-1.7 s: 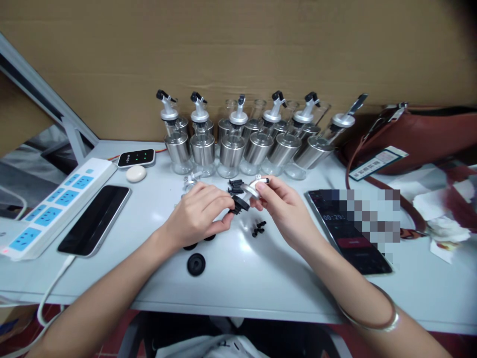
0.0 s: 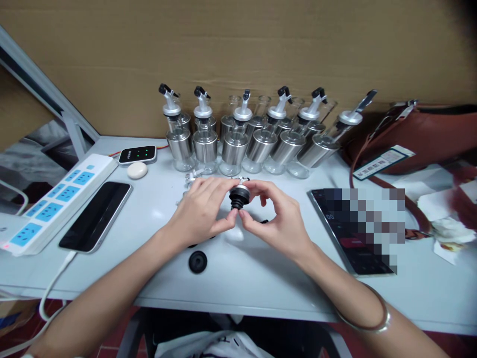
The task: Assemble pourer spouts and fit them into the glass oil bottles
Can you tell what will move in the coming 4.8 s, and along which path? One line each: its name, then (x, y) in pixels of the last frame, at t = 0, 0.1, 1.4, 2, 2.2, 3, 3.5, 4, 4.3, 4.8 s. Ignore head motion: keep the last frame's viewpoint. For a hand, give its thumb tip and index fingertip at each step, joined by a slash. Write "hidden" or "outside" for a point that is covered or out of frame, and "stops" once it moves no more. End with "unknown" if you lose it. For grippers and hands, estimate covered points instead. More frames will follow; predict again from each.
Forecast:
silver pourer spout: (241, 187) (241, 187) (242, 193) (237, 193) (237, 191) (235, 195) (235, 205) stops
black ribbed rubber stopper: (238, 198) (238, 198) (241, 203) (237, 203) (237, 201) (236, 205) (236, 215) (236, 217) stops
left hand: (234, 207)/(240, 185) (235, 208)/(241, 186) (237, 211)/(244, 196) (232, 210)/(243, 190) (232, 208)/(239, 187) (231, 210)/(227, 210) (232, 223)/(221, 223) stops
right hand: (243, 209)/(242, 187) (243, 210)/(243, 188) (246, 212)/(247, 197) (247, 207)/(241, 195) (247, 208)/(240, 193) (243, 214)/(241, 200) (243, 227)/(241, 211) (245, 227)/(245, 217) (245, 226)/(250, 219) (245, 227)/(253, 220)

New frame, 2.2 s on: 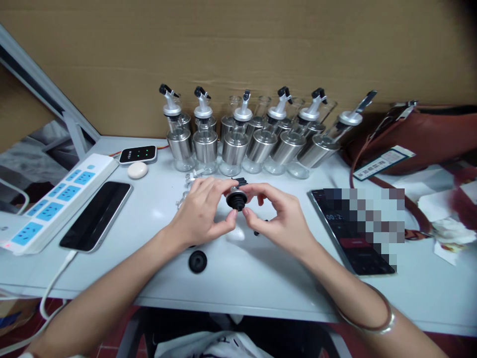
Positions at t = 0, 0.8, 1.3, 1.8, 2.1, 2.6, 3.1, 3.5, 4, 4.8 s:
silver pourer spout: (237, 191) (235, 196) (235, 205) (235, 206) (237, 206) (238, 207) (237, 188) (226, 187) (227, 191) (227, 191)
black ribbed rubber stopper: (237, 201) (236, 206) (236, 215) (236, 217) (237, 216) (239, 217) (237, 199) (226, 197) (226, 201) (225, 204)
left hand: (232, 208)/(239, 187) (231, 210)/(227, 210) (232, 223)/(221, 223) (231, 223)/(221, 225) (231, 221)/(221, 225) (230, 221)/(219, 224) (235, 205)/(240, 190) (224, 202)/(228, 192) (227, 203)/(228, 195) (226, 205)/(230, 200)
right hand: (246, 208)/(240, 194) (243, 214)/(240, 200) (243, 227)/(241, 211) (244, 227)/(244, 217) (245, 226)/(250, 219) (245, 227)/(252, 220) (242, 202)/(240, 194) (249, 198)/(243, 187) (249, 199)/(245, 196) (246, 198)/(246, 200)

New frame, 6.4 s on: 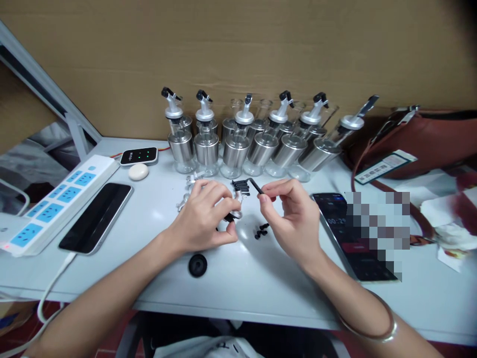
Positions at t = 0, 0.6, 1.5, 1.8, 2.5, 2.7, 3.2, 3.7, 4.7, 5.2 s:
silver pourer spout: (236, 206) (236, 206) (237, 204) (238, 206) (239, 215) (238, 214) (239, 213) (239, 211) outside outside
black ribbed rubber stopper: (230, 217) (230, 217) (229, 214) (227, 217) (227, 227) (226, 226) (227, 226) (229, 223) hidden hidden
black spout lever: (256, 186) (249, 193) (247, 192) (248, 197) (249, 208) (246, 208) (247, 206) (249, 203) outside outside
glass oil bottle with steel sleeve: (317, 134) (317, 134) (317, 134) (317, 134) (317, 134) (317, 134) (317, 134) (317, 134) (331, 126) (439, 65)
left hand: (229, 216)/(236, 212) (231, 217)/(237, 213) (229, 215)/(239, 211) (230, 214)/(235, 215) (234, 223)/(234, 227) (232, 222)/(233, 226) (233, 224)/(238, 222) (230, 223)/(235, 218) (230, 206)/(238, 209) (217, 196)/(230, 186)
right hand: (261, 198)/(267, 201) (254, 203)/(259, 209) (252, 205)/(256, 211) (252, 200)/(256, 208) (251, 216)/(237, 209) (247, 215)/(237, 210) (245, 213)/(236, 213) (251, 212)/(238, 204) (326, 114)/(337, 114) outside

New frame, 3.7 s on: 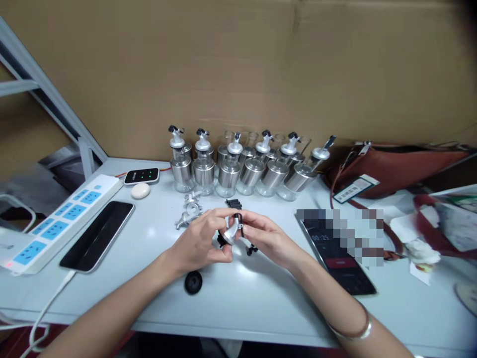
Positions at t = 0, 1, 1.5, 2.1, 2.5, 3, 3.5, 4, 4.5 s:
silver pourer spout: (232, 228) (403, 138) outside (316, 200) (270, 216) (274, 207) (266, 202) (253, 208) (250, 211)
black ribbed rubber stopper: (223, 239) hidden hidden hidden hidden hidden (259, 214) (250, 219) (246, 222)
black spout lever: (239, 221) (419, 132) outside (324, 201) (278, 217) (284, 209) (284, 188) (264, 193) (258, 199)
glass oil bottle with steel sleeve: (296, 162) (310, 153) (380, 114) (260, 215) (241, 222) (241, 226) (241, 228) stops
left hand: (224, 239)/(228, 234) (224, 224)/(231, 226) (213, 215)/(224, 206) (231, 239)/(230, 201) (240, 249)/(236, 200) (240, 253)/(241, 208) (240, 252)/(240, 207) stops
right hand: (241, 228)/(231, 221) (303, 146)/(312, 146) (410, 91)/(417, 87) (278, 196)/(275, 186) (246, 213)/(246, 202) (267, 207)/(279, 182) (275, 201)/(289, 178) (263, 204)/(259, 182) (261, 210)/(259, 189)

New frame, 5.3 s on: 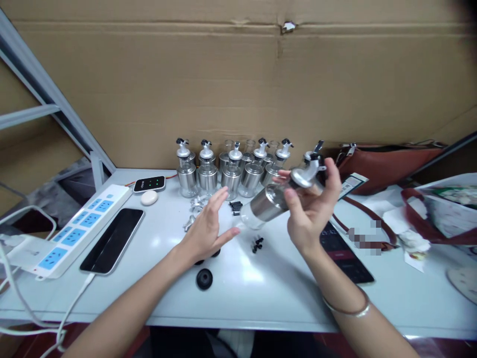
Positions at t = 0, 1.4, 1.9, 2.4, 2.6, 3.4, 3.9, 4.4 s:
silver pourer spout: (306, 173) (312, 153) stops
black ribbed rubber stopper: (297, 184) (309, 161) stops
black spout lever: (320, 162) (320, 145) stops
glass oil bottle with steel sleeve: (269, 203) (293, 178) stops
silver pourer spout: hidden (205, 220) (205, 220) (205, 220) (205, 220) (215, 220) (236, 222) (240, 225)
left hand: (239, 230)/(229, 193) (191, 183)/(177, 169) (188, 181)/(178, 170) (185, 189)/(179, 172) (192, 219)/(208, 201) (211, 217)/(208, 219) (227, 223)/(228, 230) (229, 225)/(233, 232)
right hand: (285, 191)/(321, 163) (297, 167)/(296, 164) (294, 163)/(294, 164) (301, 166)/(317, 160) (294, 181)/(317, 164) (273, 194)/(276, 181) (258, 209)/(249, 218) (247, 219)/(238, 214)

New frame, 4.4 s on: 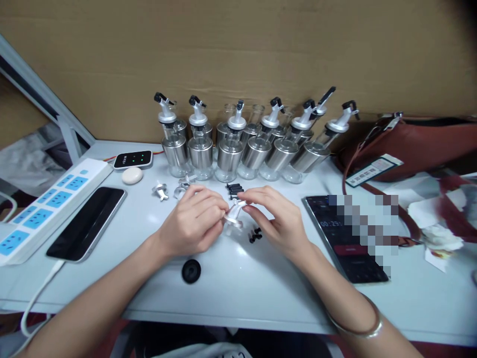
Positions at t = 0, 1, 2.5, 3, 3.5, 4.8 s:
small black spout cap: (259, 231) (262, 228) (249, 203) (250, 203) (251, 205) (249, 201)
left hand: (220, 215)/(225, 224) (239, 232)/(227, 224) (238, 232)/(228, 223) (239, 233)/(231, 222) (239, 235)/(233, 222) (236, 231)/(233, 217)
right hand: (245, 207)/(233, 201) (266, 230)/(258, 230) (249, 206)/(254, 194) (255, 200)/(257, 191) (249, 202)/(242, 211) (242, 208)/(240, 214)

